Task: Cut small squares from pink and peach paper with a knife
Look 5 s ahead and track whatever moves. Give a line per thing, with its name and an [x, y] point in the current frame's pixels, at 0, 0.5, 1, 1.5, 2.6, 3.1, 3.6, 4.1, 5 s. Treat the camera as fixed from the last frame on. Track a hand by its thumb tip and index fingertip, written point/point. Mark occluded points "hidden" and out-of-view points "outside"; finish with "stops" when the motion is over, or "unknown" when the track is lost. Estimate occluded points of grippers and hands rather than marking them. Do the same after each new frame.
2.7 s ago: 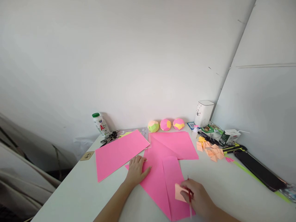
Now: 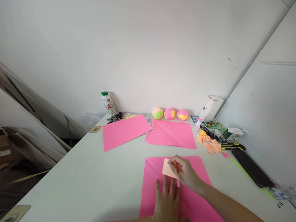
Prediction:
creased pink paper sheet: [178, 192] [179, 190] [178, 171] stops
small peach paper square: [170, 168] [160, 161] [155, 161] [153, 162] [151, 163] stops
thin red pen: [178, 171] [162, 162] [160, 160] [161, 158] [158, 163] [158, 164] [156, 163] [159, 166] [158, 164]
left hand: [186, 215]/[180, 186] [159, 187]/[157, 189] [158, 179]/[159, 164] [158, 182]/[153, 167] [156, 178]/[155, 164] [158, 181]/[155, 164] [159, 183]/[155, 165] [161, 183]/[155, 164] [155, 181]/[151, 170]
right hand: [170, 165]/[170, 168] [160, 159]/[161, 160] [158, 160]/[159, 161] [157, 155]/[160, 158] [157, 158]/[153, 162] [157, 158]/[152, 161] [158, 157]/[151, 157] [158, 160]/[155, 157] [156, 159]/[154, 157]

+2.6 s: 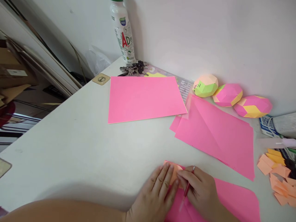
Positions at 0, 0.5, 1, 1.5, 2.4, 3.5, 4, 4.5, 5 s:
thin red pen: [187, 188] [186, 189] [185, 190] [188, 194] stops
left hand: [177, 205]/[178, 179] [178, 212]/[179, 179] [179, 216]/[178, 180] outside/[179, 180] [176, 215]/[172, 189] [175, 216]/[179, 192] stops
right hand: [186, 176]/[177, 178] [187, 176]/[176, 175] [189, 176]/[178, 169] [187, 179]/[182, 170] [184, 174]/[182, 170] stops

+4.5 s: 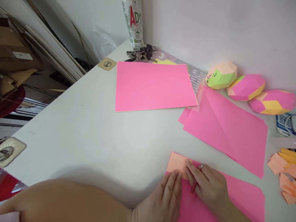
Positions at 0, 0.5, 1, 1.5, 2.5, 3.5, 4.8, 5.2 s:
thin red pen: [194, 185] [194, 185] [194, 185] [194, 185] [194, 187] [194, 187] [217, 180] [216, 180]
left hand: [182, 205]/[184, 183] [181, 205]/[183, 184] [180, 203]/[183, 184] [181, 199]/[177, 176] [170, 158]/[172, 158] [178, 172]/[169, 181] [174, 179]/[188, 174] [176, 180]/[188, 174]
right hand: [189, 167]/[188, 161] [188, 166]/[187, 161] [188, 167]/[188, 161] [189, 167]/[188, 162] [191, 167]/[188, 164] [191, 168]/[187, 166] [199, 164]/[200, 172] [198, 164]/[200, 172]

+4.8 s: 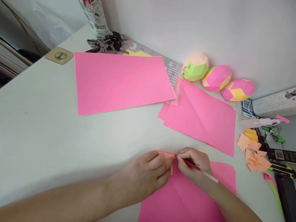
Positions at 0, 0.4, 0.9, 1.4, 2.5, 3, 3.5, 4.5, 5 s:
small peach paper square: [166, 162] [166, 162] [166, 162] [166, 162] [168, 163] [187, 175] [192, 178] [186, 172] [187, 169]
thin red pen: [197, 168] [196, 168] [196, 168] [196, 168] [203, 162] [198, 172] [212, 170] [196, 174] [195, 173]
left hand: [158, 176]/[172, 167] [159, 177]/[172, 168] [159, 177]/[171, 167] [158, 177]/[171, 168] [154, 167]/[161, 165] [179, 185]/[180, 179] [174, 177]/[180, 178] [180, 186]/[184, 173] [179, 182]/[184, 172]
right hand: [180, 156]/[182, 164] [180, 157]/[182, 164] [180, 156]/[182, 164] [180, 156]/[182, 164] [189, 154]/[191, 159] [200, 157]/[199, 161] [208, 168]/[199, 163] [196, 177]/[190, 176] [200, 178]/[190, 174]

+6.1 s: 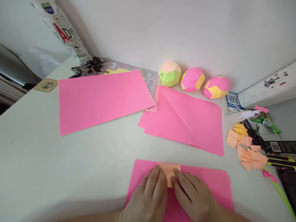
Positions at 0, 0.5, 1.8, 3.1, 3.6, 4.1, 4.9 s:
small peach paper square: [169, 175] [169, 175] [169, 176] [169, 174] [169, 175] [170, 176] [176, 174]
thin red pen: [177, 177] [177, 178] [208, 179] [203, 183] [203, 183] [212, 174] [200, 173]
left hand: [158, 192]/[167, 178] [159, 192]/[166, 178] [177, 205]/[172, 179] [178, 220]/[181, 179] [179, 219]/[181, 179] [175, 201]/[178, 179] [164, 178]/[171, 179]
right hand: [181, 183]/[173, 180] [179, 182]/[173, 180] [198, 162]/[182, 165] [186, 168]/[194, 178] [186, 168]/[193, 178] [197, 156]/[200, 164] [199, 162]/[192, 167]

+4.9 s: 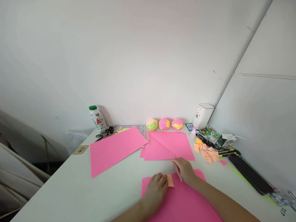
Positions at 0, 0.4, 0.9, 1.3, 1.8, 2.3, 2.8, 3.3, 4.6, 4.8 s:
creased pink paper sheet: [177, 199] [177, 201] [177, 204] [179, 192] [175, 176] [174, 174] stops
small peach paper square: [168, 180] [168, 182] [174, 195] [180, 208] [170, 184] [153, 183] [153, 187] [152, 194] [148, 200] [148, 200]
thin red pen: [179, 170] [185, 175] [186, 176] [184, 168] [176, 174] [174, 177] [167, 190] [167, 191] [162, 199] [162, 199]
right hand: [175, 162]/[174, 169] [184, 168]/[183, 176] [182, 167]/[181, 171] [180, 158]/[180, 161] [170, 165]/[170, 172] [167, 172]/[168, 177] [157, 183]/[158, 184] [158, 188]/[159, 191] [156, 193]/[153, 202] [157, 193]/[154, 202]

